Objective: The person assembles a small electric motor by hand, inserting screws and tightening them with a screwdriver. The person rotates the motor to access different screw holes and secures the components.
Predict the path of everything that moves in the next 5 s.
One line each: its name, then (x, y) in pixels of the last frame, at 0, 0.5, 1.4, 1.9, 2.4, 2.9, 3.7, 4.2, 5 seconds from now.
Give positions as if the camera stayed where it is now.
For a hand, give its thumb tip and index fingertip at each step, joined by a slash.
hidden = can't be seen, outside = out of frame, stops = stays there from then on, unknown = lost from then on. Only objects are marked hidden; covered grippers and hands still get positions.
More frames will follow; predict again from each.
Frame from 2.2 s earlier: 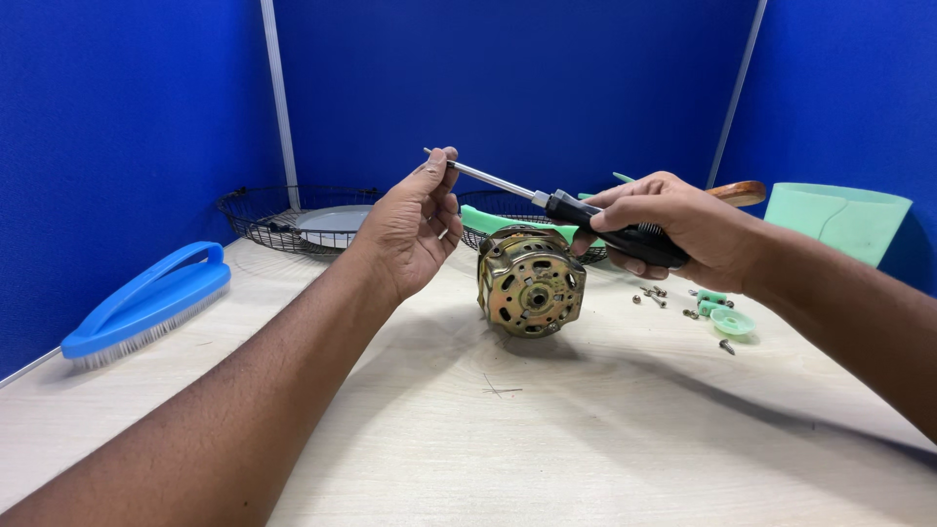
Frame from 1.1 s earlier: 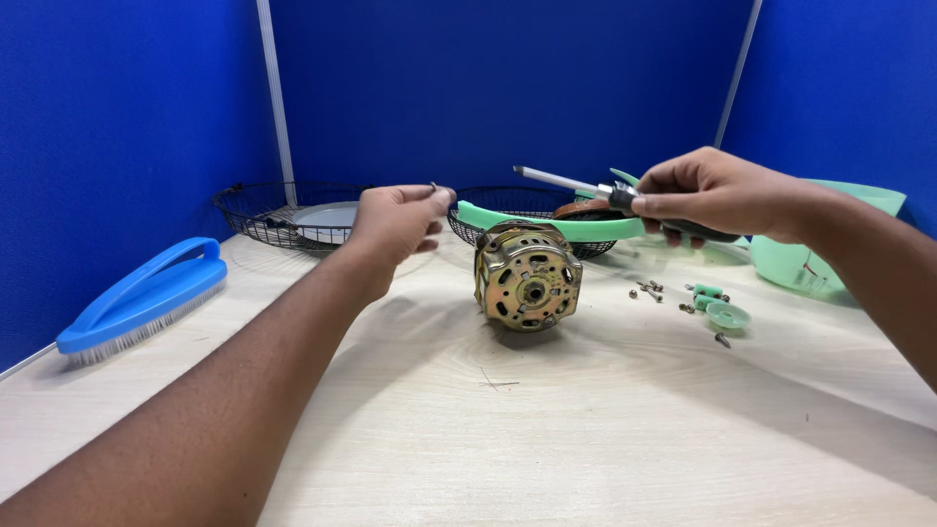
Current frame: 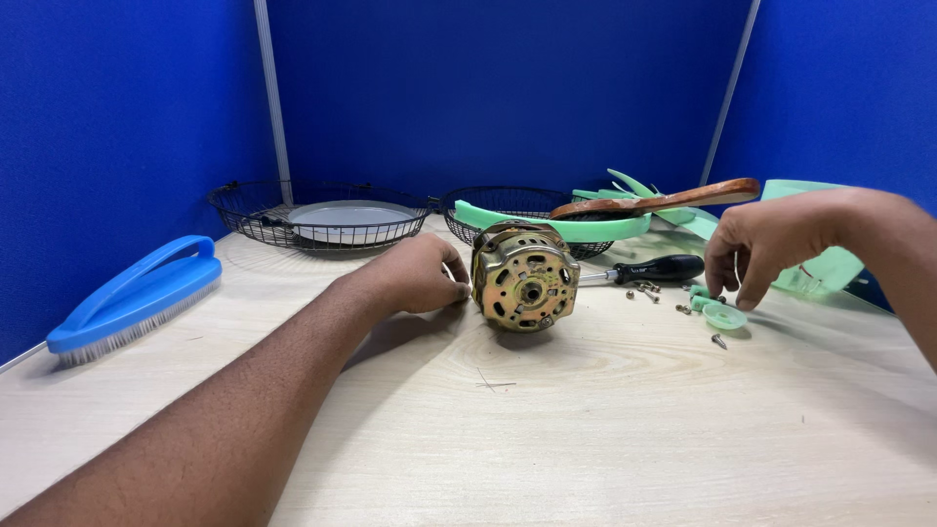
long metal bolt: hidden (717, 248) (547, 268) (520, 487) (520, 487) (520, 487) (547, 295) (555, 235) (538, 260)
left hand: (464, 293)/(461, 287) (464, 297)/(460, 286) (512, 297)/(514, 221) (512, 295)/(515, 221) (512, 297)/(509, 222) (509, 291)/(511, 221) (514, 293)/(510, 225) (507, 280)/(513, 222) (506, 267)/(511, 229)
right hand: (742, 306)/(725, 291) (701, 272)/(704, 263) (571, 263)/(555, 251) (528, 506)/(467, 473) outside (527, 330)/(466, 303) (529, 300)/(523, 293) (576, 241)/(563, 231) (557, 264)/(543, 254)

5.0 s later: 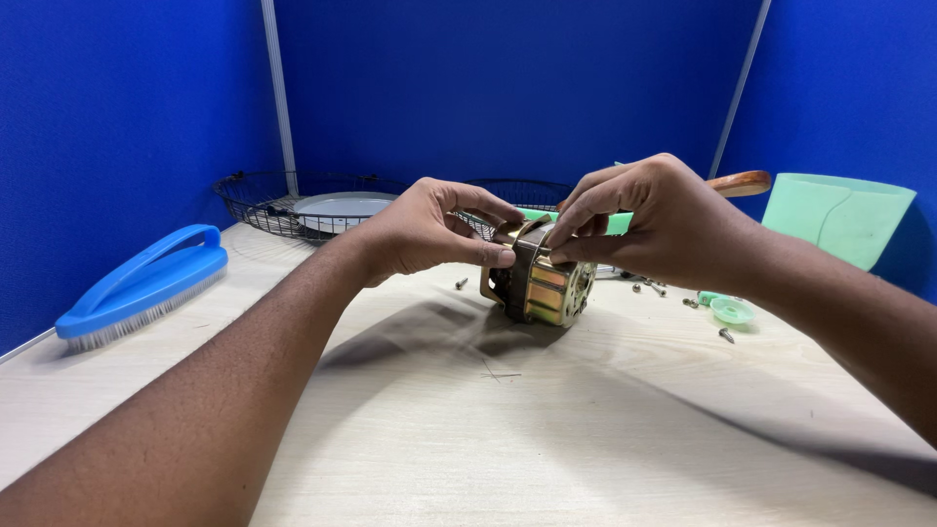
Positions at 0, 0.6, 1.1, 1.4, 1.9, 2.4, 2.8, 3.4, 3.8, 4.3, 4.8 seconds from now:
brass-colored electric motor: (537, 272) (538, 272) (542, 271) (545, 271) (546, 258) (536, 253) (533, 253) (534, 253) (537, 252) stops
long metal bolt: (546, 253) (542, 253) (549, 251) (553, 244) (557, 235) (563, 232) (571, 236) (570, 229) (567, 231) hidden hidden
left hand: (514, 260)/(518, 222) (511, 257)/(510, 244) (518, 259)/(515, 243) (522, 260)/(518, 245) (549, 278)/(538, 207) (560, 277)/(513, 211) (574, 281)/(506, 210) (566, 279)/(535, 216) (565, 283)/(534, 214) (560, 243)/(552, 215) (554, 239)/(554, 217)
right hand: (565, 257)/(551, 247) (553, 255)/(553, 239) (555, 262)/(553, 245) (555, 256)/(559, 241) (577, 241)/(578, 227) (574, 239)/(575, 234) (579, 241)/(570, 229) (582, 236)/(575, 229) (579, 239)/(572, 231) (596, 229)/(578, 226) (735, 282)/(743, 278)

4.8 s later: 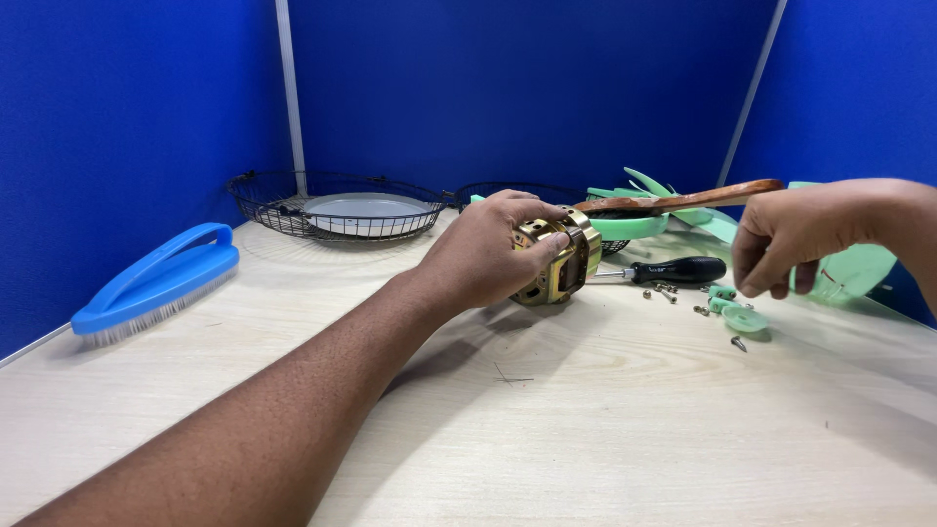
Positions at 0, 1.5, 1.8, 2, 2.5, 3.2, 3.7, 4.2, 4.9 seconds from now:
brass-colored electric motor: (552, 256) (547, 262) (544, 260) (547, 258) (547, 258) (545, 256) (545, 253) (531, 254) (531, 249)
small metal nut: hidden (574, 209) (571, 211) (567, 236) hidden hidden hidden hidden hidden
left hand: (563, 244)/(563, 222) (569, 213)/(563, 209) (567, 218)/(564, 218) (556, 245)/(555, 233) (553, 240)/(555, 233) (540, 243)/(544, 239) (526, 253)/(523, 233) (541, 242)/(509, 248) (528, 242)/(503, 241)
right hand: (742, 289)/(750, 285) (588, 213)/(579, 215) (588, 213)/(580, 213) (599, 223)/(588, 223) (589, 238)/(578, 239) (586, 243)/(579, 243) (573, 255)/(555, 244) (576, 259)/(538, 237) (572, 262)/(535, 239)

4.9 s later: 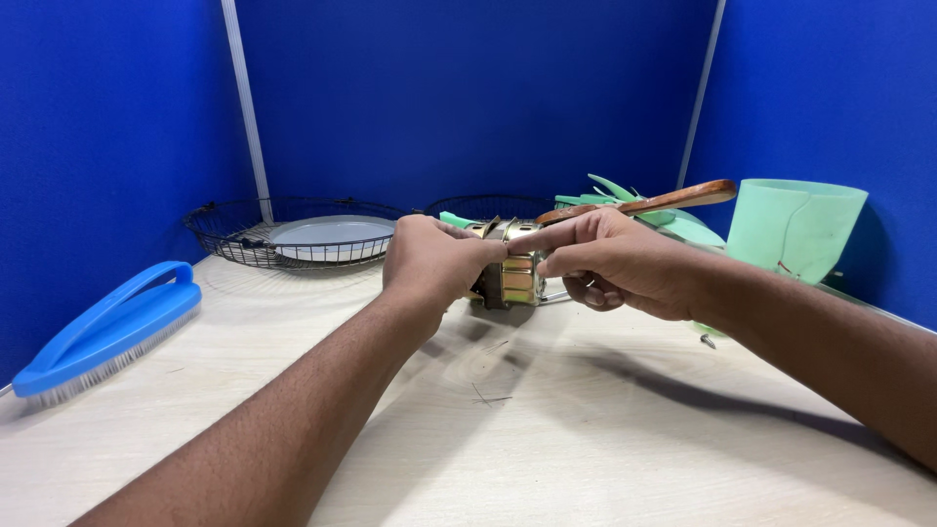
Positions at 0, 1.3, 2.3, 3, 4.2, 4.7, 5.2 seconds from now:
black-handled screwdriver: (556, 299) (628, 268) (649, 218) (640, 236) (637, 238) (625, 235) (624, 234)
right hand: (544, 275)/(507, 253) (641, 282)/(632, 264) (680, 228)/(674, 211) (669, 247)/(663, 231) (672, 255)/(657, 223) (656, 221)/(653, 226) (661, 236)/(649, 229)

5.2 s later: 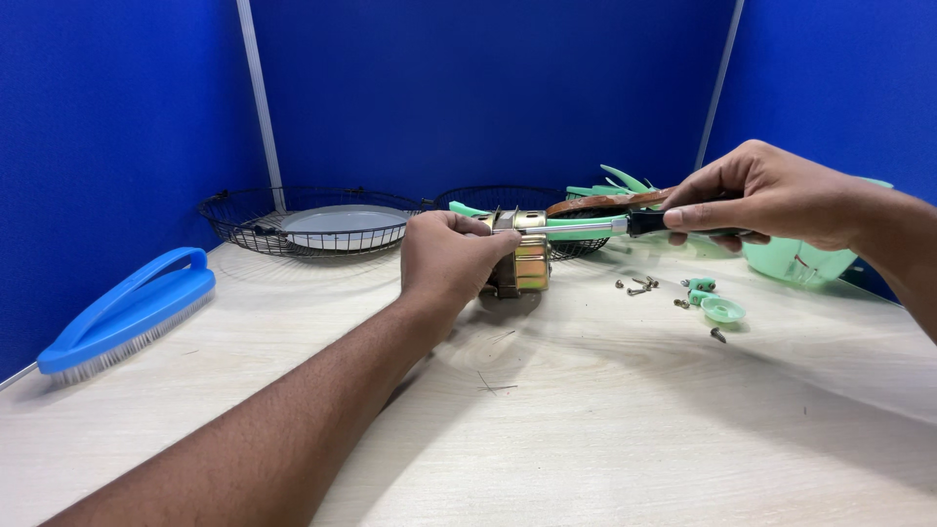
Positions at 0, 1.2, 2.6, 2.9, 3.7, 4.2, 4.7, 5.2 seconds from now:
brass-colored electric motor: (511, 253) (514, 256) (513, 256) (509, 255) (517, 257) (469, 246) (476, 249) (476, 250)
black-handled screwdriver: (635, 224) (647, 235) (644, 243) (636, 240) (583, 267) (578, 248) stops
left hand: (513, 243)/(489, 240) (503, 250)/(499, 245) (491, 239)/(494, 231) (516, 245)/(472, 197) (544, 287)/(500, 204) (496, 260)/(447, 203) (504, 265)/(462, 204) (503, 264)/(463, 203)
right hand: (674, 226)/(662, 219) (683, 255)/(685, 235) (671, 250)/(670, 249) (667, 266)/(667, 241) (622, 294)/(620, 274) (607, 278)/(595, 246) stops

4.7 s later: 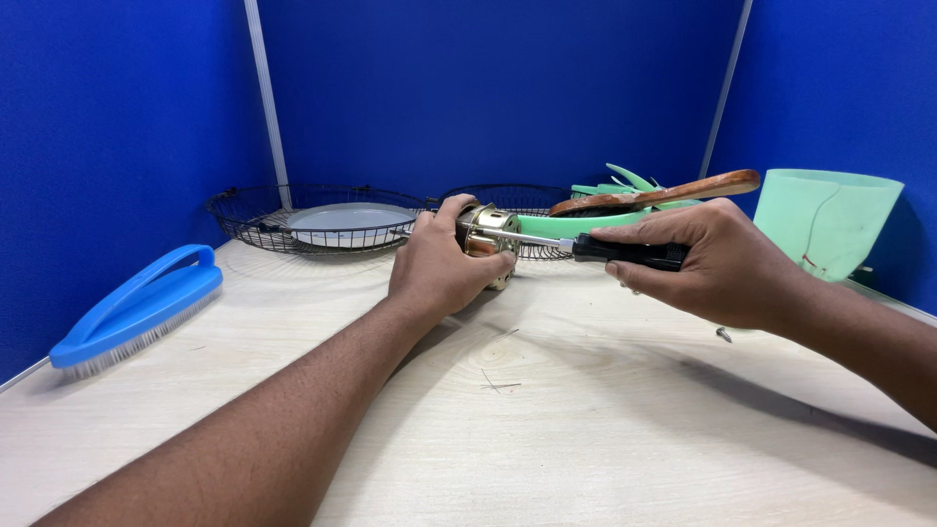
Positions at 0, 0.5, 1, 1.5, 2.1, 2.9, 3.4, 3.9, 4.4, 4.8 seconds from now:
left hand: (508, 263)/(466, 202) (507, 262)/(467, 201) (504, 264)/(464, 203) (508, 263)/(466, 204) (510, 266)/(466, 203) (474, 232)/(454, 225) (464, 233)/(450, 227) stops
right hand: (610, 277)/(596, 242) (609, 275)/(596, 240) (613, 271)/(595, 243) (605, 275)/(598, 239) (610, 274)/(609, 242) (613, 270)/(603, 235) (611, 278)/(610, 252) (599, 281)/(599, 258) (602, 283)/(605, 276) (604, 274)/(598, 267)

